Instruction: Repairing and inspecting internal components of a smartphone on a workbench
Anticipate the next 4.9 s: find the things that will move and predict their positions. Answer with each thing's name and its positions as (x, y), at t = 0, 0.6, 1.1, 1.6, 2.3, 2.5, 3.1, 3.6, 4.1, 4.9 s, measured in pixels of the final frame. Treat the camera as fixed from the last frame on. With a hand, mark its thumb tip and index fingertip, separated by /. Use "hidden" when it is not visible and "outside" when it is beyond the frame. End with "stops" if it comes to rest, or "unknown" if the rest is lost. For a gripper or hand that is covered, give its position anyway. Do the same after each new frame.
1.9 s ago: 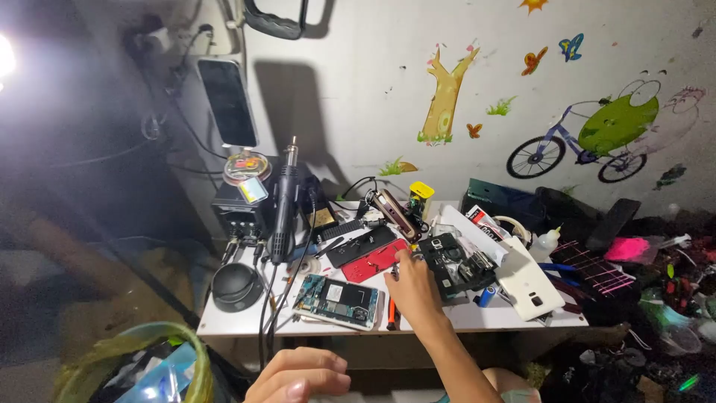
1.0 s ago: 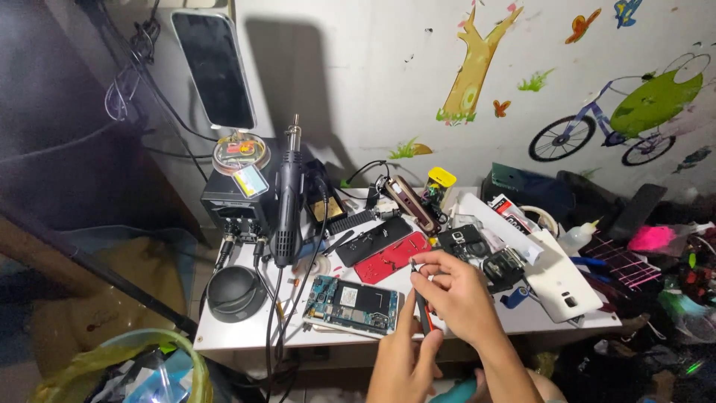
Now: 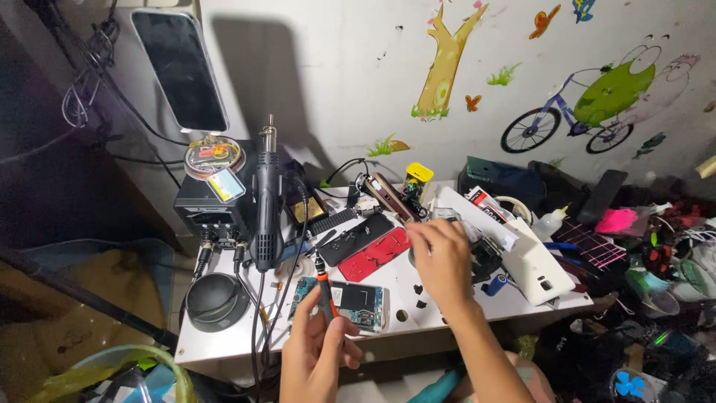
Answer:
orange and black screwdriver: (327, 294) (317, 305) (306, 316) (315, 320) (353, 327) (334, 337) (250, 359) (215, 356) (235, 354) (229, 359)
small metal screwdriver bit: hidden hidden hidden hidden (395, 315) (370, 336) (290, 363) (261, 343) (278, 331) (271, 334)
left hand: (337, 318)/(324, 286) (330, 333)/(327, 314) (315, 339)/(323, 329) (320, 339)/(330, 331) (359, 336)/(369, 329) (361, 337)/(367, 334) (279, 361)/(288, 378) (245, 340)/(269, 353) (273, 336)/(279, 329) (268, 341)/(272, 329)
right hand: (410, 232)/(410, 224) (392, 230)/(400, 232) (400, 240)/(399, 236) (396, 226)/(393, 226) (400, 299)/(392, 306) (380, 320)/(376, 320) (308, 195)/(298, 161) (224, 95)/(238, 78) (222, 112)/(237, 77) (289, 248)/(280, 213)

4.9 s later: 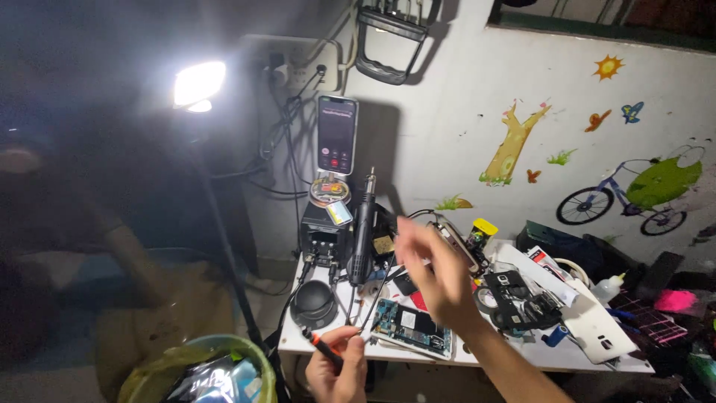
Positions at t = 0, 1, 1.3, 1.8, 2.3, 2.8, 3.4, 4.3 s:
orange and black screwdriver: (323, 347) (359, 355) (376, 355) (412, 326) (422, 325) (441, 337) (455, 347) (387, 334)
small metal screwdriver bit: (358, 334) (382, 335) (403, 342) hidden hidden hidden (468, 331) hidden
left hand: (357, 338)/(358, 330) (384, 341)/(390, 352) (401, 351)/(402, 366) (410, 335)/(422, 350) (419, 337)/(430, 329) (439, 346)/(444, 330) (452, 355)/(459, 347) (390, 345)/(383, 331)
right hand: (406, 251)/(395, 229) (401, 351)/(398, 343) (421, 343)/(417, 344) (465, 274)/(469, 278) (476, 305)/(478, 279) (502, 306)/(498, 287) (474, 331)/(468, 328) (461, 277)/(457, 276)

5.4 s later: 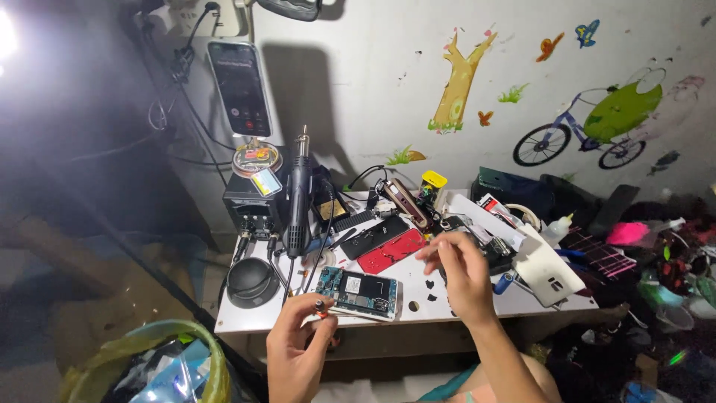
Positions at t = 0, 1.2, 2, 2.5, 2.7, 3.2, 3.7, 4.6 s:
orange and black screwdriver: (321, 311) (425, 274) stops
opened smartphone with exposed circuit board: (358, 292) (340, 289) (367, 276) (455, 312) (466, 332) (462, 337) (474, 335) (463, 347)
left hand: (330, 314)/(332, 303) (405, 316)/(407, 279) (383, 310)/(383, 249) (481, 346)/(432, 274) (465, 348)/(432, 289) (454, 347)/(425, 297) (491, 369)/(470, 346) (471, 363)/(453, 361)
right hand: (444, 244)/(431, 248) (517, 251)/(515, 240) (514, 271)/(495, 274) (516, 243)/(493, 256) (536, 261)/(519, 278) (528, 290)/(509, 307) (574, 308)/(543, 319) (568, 355)/(534, 354)

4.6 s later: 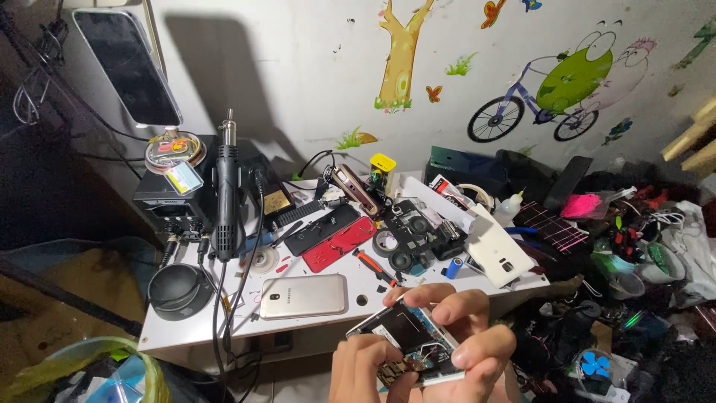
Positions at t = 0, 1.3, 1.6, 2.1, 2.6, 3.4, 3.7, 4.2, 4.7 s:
opened smartphone with exposed circuit board: (405, 345) (407, 336) (410, 337) (403, 339) (404, 337) (402, 337) (401, 337) (398, 338) (376, 329)
left hand: (412, 362)/(394, 361) (405, 357)/(400, 354) (408, 363)/(405, 342) (404, 355)/(404, 353) (411, 362)/(383, 330) (398, 364)/(408, 344) (397, 372)/(406, 349) (397, 359)/(402, 351) (388, 354)/(382, 333)
right hand: (491, 362)/(461, 360) (495, 349)/(466, 353) (494, 352)/(465, 350) (477, 361)/(447, 357) (480, 363)/(452, 356) (481, 358)/(450, 354) (479, 357)/(451, 353) (470, 348)/(442, 351) (416, 328)/(403, 327)

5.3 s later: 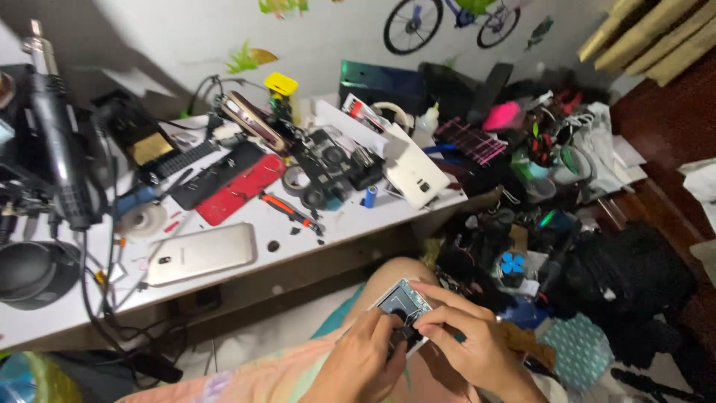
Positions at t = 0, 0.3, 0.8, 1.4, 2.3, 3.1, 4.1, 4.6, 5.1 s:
opened smartphone with exposed circuit board: (397, 317) (395, 325) (392, 331) (387, 333) (394, 347) (389, 328) (288, 228) (327, 242) (339, 245)
left hand: (401, 341)/(397, 329) (401, 350)/(399, 337) (399, 353)/(400, 345) (397, 348)/(395, 352) (338, 370)/(340, 338) (341, 354)/(332, 323) (224, 274)/(222, 253) (230, 297)/(259, 258) (251, 288)/(274, 265)
right hand: (422, 322)/(415, 328) (428, 331)/(418, 330) (425, 335)/(419, 334) (426, 338)/(417, 336) (435, 346)/(428, 339) (435, 334)/(428, 328) (335, 188)/(327, 193) (389, 216)/(378, 213) (414, 235)/(400, 213)

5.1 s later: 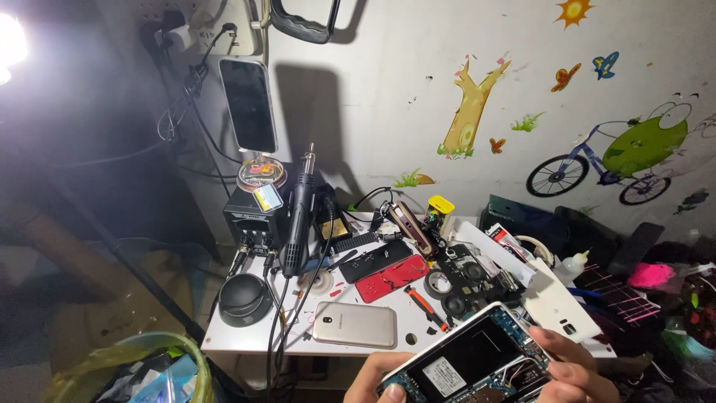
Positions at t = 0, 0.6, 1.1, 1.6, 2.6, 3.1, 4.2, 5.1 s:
orange and black screwdriver: (427, 309) (427, 309) (427, 309) (427, 309) (427, 309) (425, 316) (425, 402) (405, 393)
opened smartphone with exposed circuit board: (468, 364) (406, 329) hidden hidden (402, 393) (402, 393) hidden hidden
small metal screwdriver bit: hidden hidden hidden hidden (513, 317) (524, 329) hidden hidden
left hand: (405, 378)/(418, 363) (354, 355)/(356, 318) outside outside (419, 329)/(430, 315) (419, 328)/(429, 325) outside (409, 402)/(410, 396)
right hand: (562, 382)/(549, 352) (601, 353)/(583, 345) (606, 315)/(598, 308) (561, 300)/(565, 290) (518, 322)/(513, 306) (530, 336)/(536, 303) (413, 266)/(397, 256) (416, 262)/(406, 266)

